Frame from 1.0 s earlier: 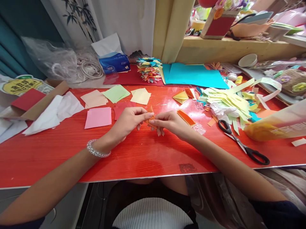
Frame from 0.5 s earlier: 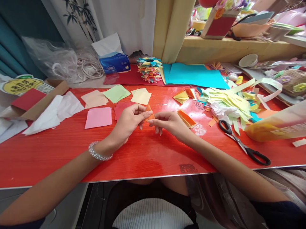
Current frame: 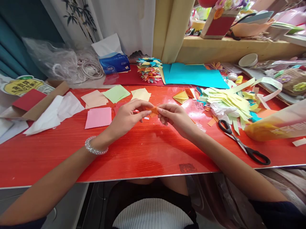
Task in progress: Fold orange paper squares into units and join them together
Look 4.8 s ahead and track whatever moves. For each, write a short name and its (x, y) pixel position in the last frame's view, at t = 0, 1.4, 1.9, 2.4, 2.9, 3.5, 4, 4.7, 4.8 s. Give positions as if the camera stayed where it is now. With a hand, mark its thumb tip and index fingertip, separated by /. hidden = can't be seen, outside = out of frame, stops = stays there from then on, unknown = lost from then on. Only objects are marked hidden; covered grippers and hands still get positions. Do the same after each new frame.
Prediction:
small folded orange paper unit: (154, 111) (151, 117) (152, 117) (149, 115) (151, 116) (153, 112) stops
left hand: (152, 112)/(153, 108) (152, 112)/(150, 114) (153, 113)/(150, 113) (153, 114)/(150, 118) (154, 111)/(151, 121) (155, 113)/(157, 108) (153, 116)/(159, 108) (152, 108)/(150, 112) (151, 108)/(148, 112)
right hand: (157, 109)/(156, 114) (152, 116)/(148, 116) (152, 115)/(150, 116) (153, 115)/(151, 110) (149, 122)/(152, 129) (152, 117)/(149, 122) stops

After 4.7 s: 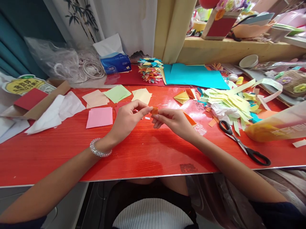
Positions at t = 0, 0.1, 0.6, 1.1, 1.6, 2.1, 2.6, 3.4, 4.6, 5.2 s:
small folded orange paper unit: (154, 111) (154, 112) (152, 115) (151, 120) (149, 126) (149, 131) (151, 131) (151, 121) (195, 82) (193, 86)
left hand: (154, 108)/(151, 112) (153, 108)/(149, 112) (156, 115)/(153, 118) (156, 118)/(153, 121) (155, 118)/(152, 122) (156, 117)/(151, 127) (156, 125)/(156, 128) (155, 113)/(153, 121) (193, 80)/(193, 85) (196, 83)/(194, 85)
right hand: (155, 115)/(153, 121) (154, 116)/(152, 121) (151, 122)/(150, 125) (153, 123)/(153, 130) (151, 127)/(148, 132) (153, 136)/(154, 142) (155, 136)/(155, 141) (152, 127)/(155, 134) (199, 84)/(199, 95) (196, 81)/(194, 87)

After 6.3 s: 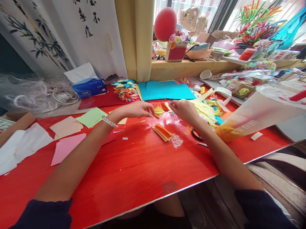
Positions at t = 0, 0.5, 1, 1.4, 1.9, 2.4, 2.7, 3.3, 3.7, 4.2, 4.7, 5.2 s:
creased orange paper square: (164, 132) (166, 131) (155, 102) (128, 124) (119, 131) (117, 133) (119, 134) (121, 139) (121, 141) (117, 137) (114, 139) (118, 131)
left hand: (153, 117)/(155, 116) (163, 131)/(164, 128) (152, 105)/(150, 108) (128, 124)/(131, 124) (116, 127)/(120, 132) (111, 127)/(114, 120) (113, 130)/(119, 124) (120, 132)/(121, 132) (120, 134)/(121, 137) (113, 127)/(115, 134) (113, 129)/(116, 133) (118, 135)/(115, 122)
right hand: (171, 104)/(171, 107) (166, 110)/(167, 115) (163, 98)/(158, 108) (132, 121)/(128, 122) (122, 128)/(119, 120) (119, 128)/(120, 131) (121, 124)/(119, 128) (119, 128)/(122, 133) (118, 130)/(121, 132) (123, 129)/(115, 123) (120, 130)/(115, 127) (124, 122)/(124, 121)

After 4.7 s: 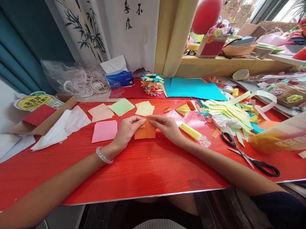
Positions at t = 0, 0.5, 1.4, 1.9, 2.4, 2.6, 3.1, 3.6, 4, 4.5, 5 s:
creased orange paper square: (145, 128) (148, 122) (151, 126) (152, 131) (152, 133) (152, 134) (153, 132) stops
left hand: (147, 119)/(147, 123) (150, 125)/(147, 113) (149, 120)/(150, 123) (149, 120)/(151, 123) (150, 122)/(151, 126) (150, 123)/(151, 126) (152, 125)/(151, 126) (155, 127)/(149, 131) (153, 124)/(152, 127) stops
right hand: (151, 121)/(146, 117) (156, 114)/(154, 113) (154, 117)/(150, 114) (152, 123)/(146, 123) (150, 125)/(150, 130) (151, 128)/(154, 133) (152, 124)/(154, 130) (151, 125)/(155, 132) (153, 124)/(154, 131) (152, 127)/(153, 129) (153, 127)/(153, 129)

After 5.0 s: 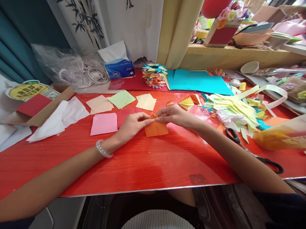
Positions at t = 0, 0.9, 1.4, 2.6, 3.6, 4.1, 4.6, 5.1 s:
creased orange paper square: (156, 125) (155, 126) (155, 129) (158, 109) (156, 118) (155, 117) (153, 119) (151, 127)
left hand: (155, 119)/(153, 121) (155, 119)/(150, 124) (154, 116)/(151, 122) (153, 115)/(148, 121) (150, 115)/(153, 105) (151, 113)/(152, 104) (147, 113)/(144, 109) (150, 117)/(151, 119)
right hand: (155, 120)/(154, 122) (154, 121)/(161, 126) (152, 125)/(160, 129) (152, 112)/(151, 112) (150, 121)/(153, 121) (152, 121)/(153, 120) (148, 121)/(148, 121) (146, 132)/(148, 131)

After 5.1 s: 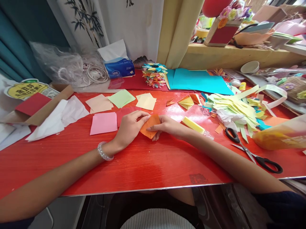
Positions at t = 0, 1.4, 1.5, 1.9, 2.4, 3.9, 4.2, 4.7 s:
creased orange paper square: (151, 127) (149, 119) (149, 121) (150, 123) (150, 123) (147, 123) (147, 124) (147, 127)
left hand: (150, 116)/(151, 118) (145, 112)/(149, 107) (146, 113)/(151, 108) (151, 114)/(155, 114) (151, 117)/(152, 110) (150, 114)/(150, 117) (150, 114)/(149, 118) (153, 116)/(150, 121)
right hand: (146, 132)/(148, 130) (153, 112)/(151, 118) (154, 111)/(152, 117) (153, 113)/(152, 118) (154, 112)/(152, 117) (149, 118)/(152, 124) (149, 120)/(151, 124) (148, 125)/(149, 128)

